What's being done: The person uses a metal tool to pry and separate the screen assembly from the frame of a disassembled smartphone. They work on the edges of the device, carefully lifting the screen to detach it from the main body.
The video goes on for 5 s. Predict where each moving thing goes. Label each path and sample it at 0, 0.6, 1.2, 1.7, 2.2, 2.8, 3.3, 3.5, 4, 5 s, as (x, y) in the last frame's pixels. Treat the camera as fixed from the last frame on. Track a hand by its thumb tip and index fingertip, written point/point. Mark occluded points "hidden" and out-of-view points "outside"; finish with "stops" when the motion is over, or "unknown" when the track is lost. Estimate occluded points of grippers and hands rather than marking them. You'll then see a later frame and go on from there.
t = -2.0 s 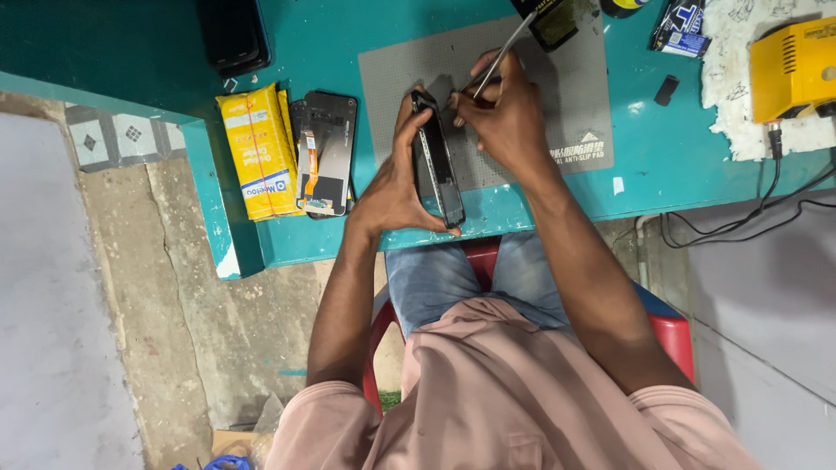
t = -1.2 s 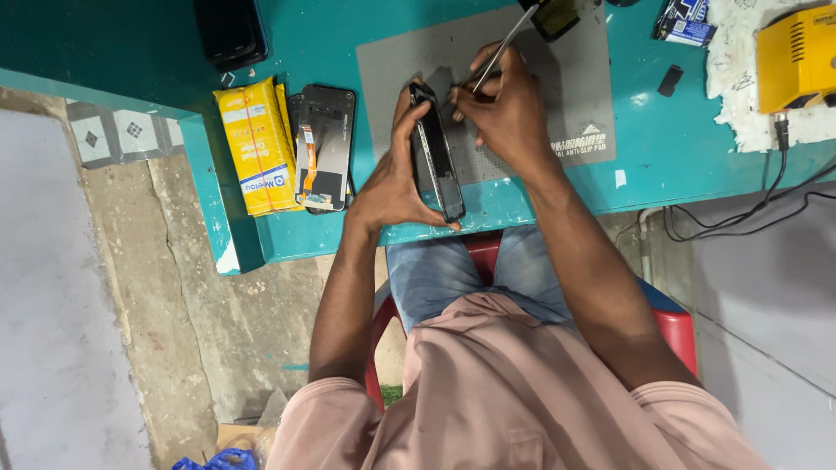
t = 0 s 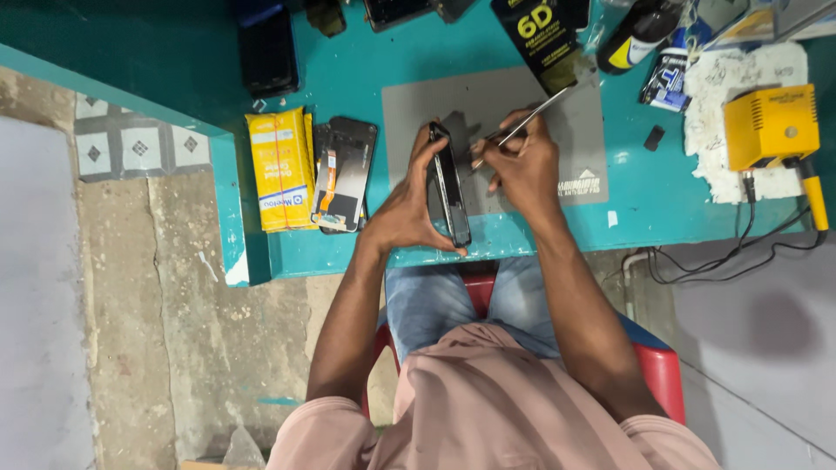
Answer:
metal tweezers: (526, 120) (519, 121) (523, 120) (521, 119) (519, 120) (519, 121) (518, 130) (519, 133) (522, 153) (529, 200)
right hand: (481, 143)/(502, 125) (476, 146)/(496, 126) (477, 142)/(500, 122) (476, 145)/(498, 125) (476, 146)/(496, 126) (474, 148)/(496, 130) (475, 155)/(496, 137) (476, 158)/(497, 139) (482, 173)/(502, 157) (492, 218)/(511, 201)

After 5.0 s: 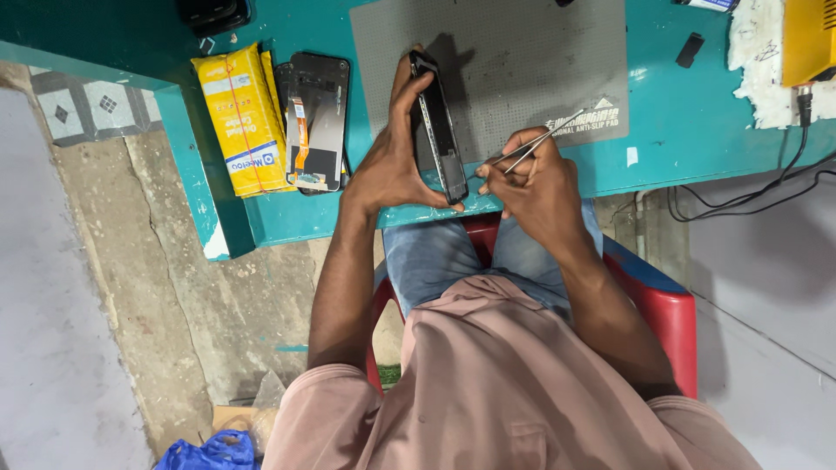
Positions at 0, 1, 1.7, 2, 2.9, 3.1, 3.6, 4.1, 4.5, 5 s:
black smartphone frame: (439, 127) (437, 125) (435, 119) (432, 79) (435, 73) stops
metal tweezers: (532, 145) (528, 154) (522, 148) (528, 104) (527, 111) (534, 105) (531, 112) (526, 110) (529, 111) (524, 91)
left hand: (456, 218)/(426, 77) (457, 211)/(423, 75) (459, 205)/(419, 69) (460, 169)/(418, 24) (459, 167)/(415, 16) stops
right hand: (490, 169)/(511, 148) (492, 177)/(512, 158) (486, 168)/(506, 149) (482, 131)/(501, 110) (484, 133)/(503, 114) (484, 123)/(506, 104) (486, 130)/(509, 112) (484, 128)/(506, 110) (486, 124)/(508, 107) (479, 112)/(499, 94)

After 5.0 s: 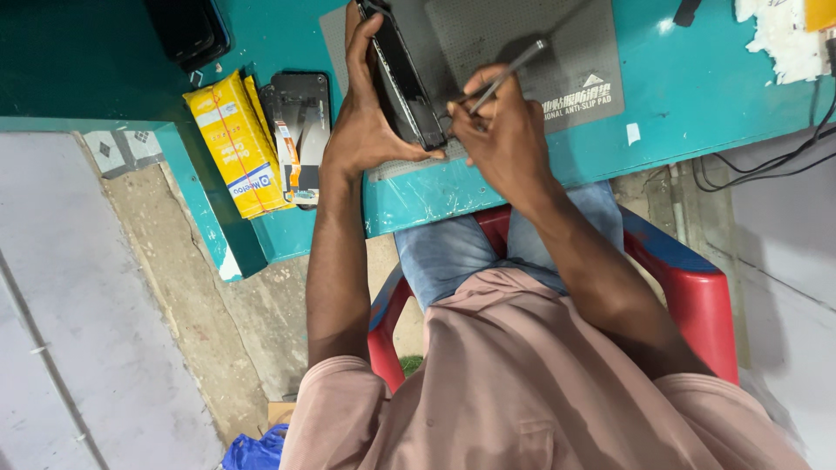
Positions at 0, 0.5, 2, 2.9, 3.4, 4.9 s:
metal tweezers: (496, 82) (482, 56) (464, 22) (462, 18) outside outside
right hand: (452, 111)/(471, 89) (440, 86)/(454, 65) (432, 49)/(451, 22) (427, 39)/(447, 14) (422, 22)/outside outside

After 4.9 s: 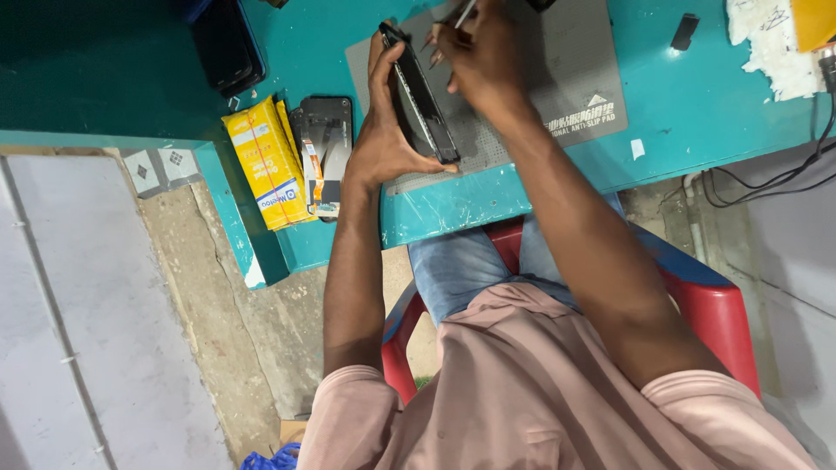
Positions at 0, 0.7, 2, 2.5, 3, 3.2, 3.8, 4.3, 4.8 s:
black smartphone frame: (419, 94) (413, 97) (418, 114) (411, 128) (412, 134) (420, 128) (408, 134) (414, 131) (410, 127)
metal tweezers: (464, 16) (545, 131) (491, 174) (485, 172) (483, 167) (493, 159) (554, 88) (553, 73) (544, 67)
left hand: (455, 177)/(394, 43) (457, 181)/(387, 49) (464, 158)/(409, 147) (450, 168)/(406, 140) (458, 175)/(402, 138) (459, 167)/(409, 120) (460, 162)/(401, 108) stops
right hand: (440, 25)/outside (494, 138)/(496, 120) (454, 162)/(459, 142) (457, 158)/(457, 149) (460, 161)/(451, 144) (464, 154)/(460, 129) (522, 85)/(513, 67) (501, 102)/(516, 69) (488, 108)/(512, 60)

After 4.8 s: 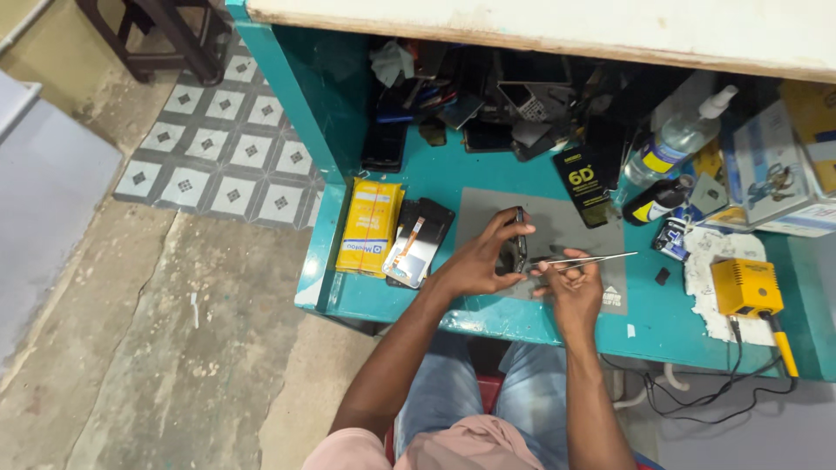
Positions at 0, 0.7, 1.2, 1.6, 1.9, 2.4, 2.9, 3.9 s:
metal tweezers: (585, 260) (587, 261) (583, 254) (572, 236) (564, 231) (545, 234) (543, 237) (536, 242)
right hand: (544, 264)/(566, 249) (548, 264)/(568, 252) (544, 256)/(562, 246) (534, 245)/(545, 236) (527, 240)/(536, 234) (516, 245)/(531, 238) (513, 248)/(529, 241) (506, 255)/(524, 247)

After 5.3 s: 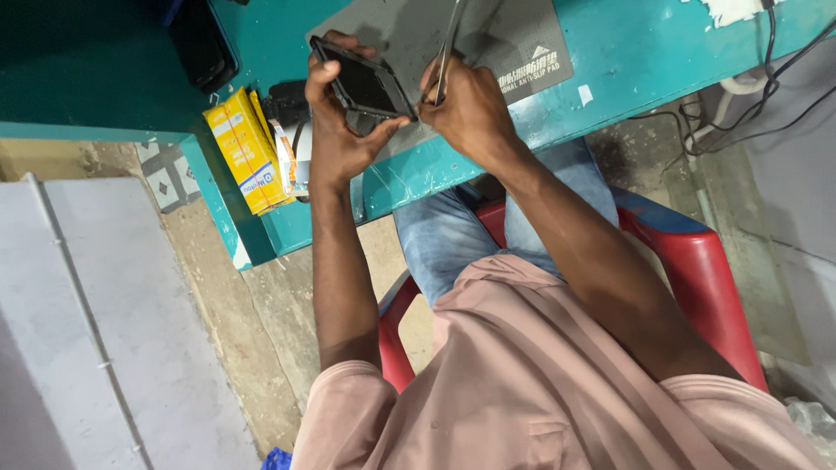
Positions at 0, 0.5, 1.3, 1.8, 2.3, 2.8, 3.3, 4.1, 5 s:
black smartphone frame: (364, 81) (367, 83) (368, 109) (363, 131) (384, 144) (381, 139) (377, 137) (390, 108) (391, 113)
metal tweezers: (445, 52) (450, 54) (496, 54) (471, 106) (458, 96) (452, 104) (455, 105) (437, 28) outside
left hand: (416, 123)/(338, 62) (418, 126)/(340, 64) (416, 133)/(309, 89) (416, 143)/(315, 146) (436, 187)/(318, 125) (437, 171)/(304, 86) (433, 222)/(328, 91) (433, 185)/(368, 67) (432, 186)/(373, 76)
right hand: (420, 104)/(430, 83) (424, 111)/(433, 88) (444, 99)/(460, 74) (420, 125)/(425, 112) (427, 110)/(426, 98) (418, 105)/(418, 98) (410, 103)/(414, 98) (400, 53)/(403, 42) (388, 34)/(395, 20)

